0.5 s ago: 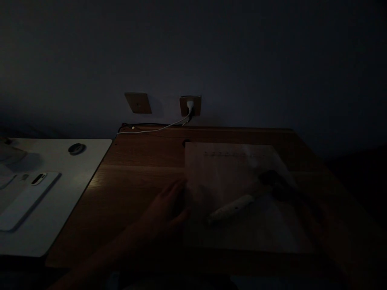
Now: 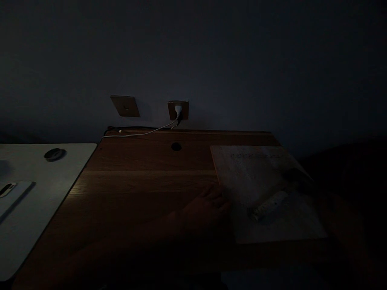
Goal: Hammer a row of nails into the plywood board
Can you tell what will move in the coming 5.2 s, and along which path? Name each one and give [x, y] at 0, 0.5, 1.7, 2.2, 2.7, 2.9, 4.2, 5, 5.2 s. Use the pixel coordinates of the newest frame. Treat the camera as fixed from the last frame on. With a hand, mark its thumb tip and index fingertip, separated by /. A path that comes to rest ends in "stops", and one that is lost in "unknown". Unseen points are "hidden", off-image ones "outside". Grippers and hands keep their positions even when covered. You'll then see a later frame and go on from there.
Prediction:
plywood board: [266, 190] [214, 185] [175, 187] stops
left hand: [228, 224]/[236, 206] [162, 207]/[173, 197] [149, 143]/[154, 138] [151, 150]/[154, 147] [152, 152]/[154, 153] [150, 152]/[153, 153] [158, 146]/[162, 149] [156, 149]/[159, 151] [156, 149]/[160, 151]

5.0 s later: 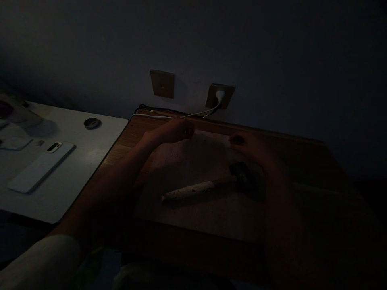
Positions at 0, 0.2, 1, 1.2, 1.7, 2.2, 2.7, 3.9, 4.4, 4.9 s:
left hand: [187, 135]/[190, 138] [187, 135]/[190, 138] [187, 137]/[190, 141] [187, 137]/[190, 141] [188, 137]/[189, 138] [192, 137]/[197, 139] [193, 138]/[198, 143] [195, 133]/[198, 136] [194, 134]/[199, 134] [198, 136]/[197, 139]
right hand: [231, 146]/[227, 144] [231, 147]/[226, 142] [230, 146]/[226, 138] [230, 147]/[226, 138] [231, 147]/[225, 137] [224, 145]/[219, 136] [224, 144]/[215, 140] [213, 143]/[203, 142] [209, 141]/[201, 143] [209, 138]/[202, 138]

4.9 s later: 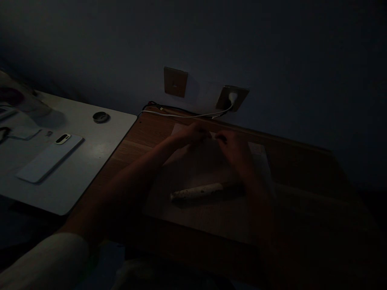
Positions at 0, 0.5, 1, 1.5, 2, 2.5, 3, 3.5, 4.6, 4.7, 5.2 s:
left hand: [208, 136]/[207, 140] [224, 138]/[225, 139] [225, 138]/[228, 138] [229, 145]/[222, 152] [208, 164]/[213, 164] [216, 161]/[221, 166] [217, 160]/[223, 166] [216, 160]/[223, 165] [217, 158]/[222, 163] stops
right hand: [218, 139]/[211, 139] [224, 136]/[218, 135] [221, 139]/[212, 137] [226, 132]/[220, 127] [246, 126]/[241, 121] [240, 130]/[237, 123] [238, 130]/[235, 124] [236, 131]/[234, 125] stops

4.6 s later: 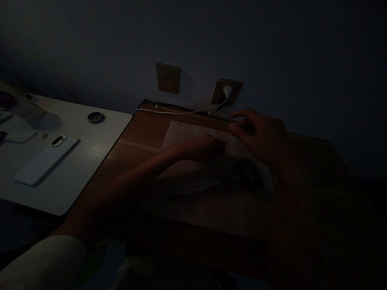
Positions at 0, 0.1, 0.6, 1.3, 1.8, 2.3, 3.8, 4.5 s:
black-headed hammer with pale handle: [218, 181] [218, 181] [218, 181] [218, 181] [218, 181] [218, 181] [218, 181] [235, 196]
plywood board: [210, 176] [210, 176] [210, 176] [210, 176] [214, 177] [189, 174] [222, 186] [222, 188]
left hand: [212, 154]/[218, 158] [212, 153]/[219, 158] [211, 152]/[219, 157] [209, 132]/[218, 133] [146, 181]/[149, 169] [128, 170]/[135, 162] [165, 189]/[171, 178] [202, 213]/[207, 200]
right hand: [228, 127]/[227, 119] [228, 127]/[227, 119] [228, 128]/[226, 119] [267, 109]/[260, 114] [273, 192]/[272, 188] [250, 198]/[247, 195] [299, 214]/[298, 219] [278, 201]/[273, 210]

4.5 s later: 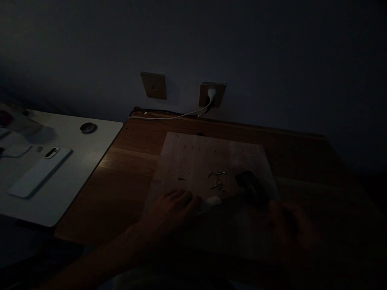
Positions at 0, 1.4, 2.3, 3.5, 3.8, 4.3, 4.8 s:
black-headed hammer with pale handle: [222, 199] hidden [284, 186] [286, 189] [287, 190] [284, 191] [279, 192]
left hand: [192, 218]/[198, 204] [228, 163]/[229, 161] [245, 153]/[249, 152] [242, 155]/[249, 154] [242, 155]/[252, 149] [242, 155]/[253, 147] [249, 158]/[256, 146]

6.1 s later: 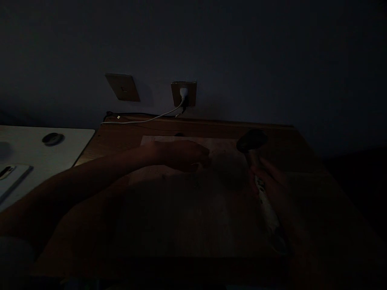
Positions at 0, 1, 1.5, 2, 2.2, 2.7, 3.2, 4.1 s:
black-headed hammer with pale handle: [260, 184] [256, 185] [257, 184] [251, 184] [241, 181] [235, 189] stops
left hand: [196, 166]/[204, 171] [198, 173]/[201, 174] [208, 149]/[215, 149] [209, 152]/[217, 150] [209, 153]/[218, 145] [211, 151]/[221, 142] stops
right hand: [248, 165]/[250, 171] [244, 165]/[247, 171] [245, 164]/[247, 171] [238, 163]/[240, 170] [230, 164]/[232, 168] [223, 169]/[224, 174] stops

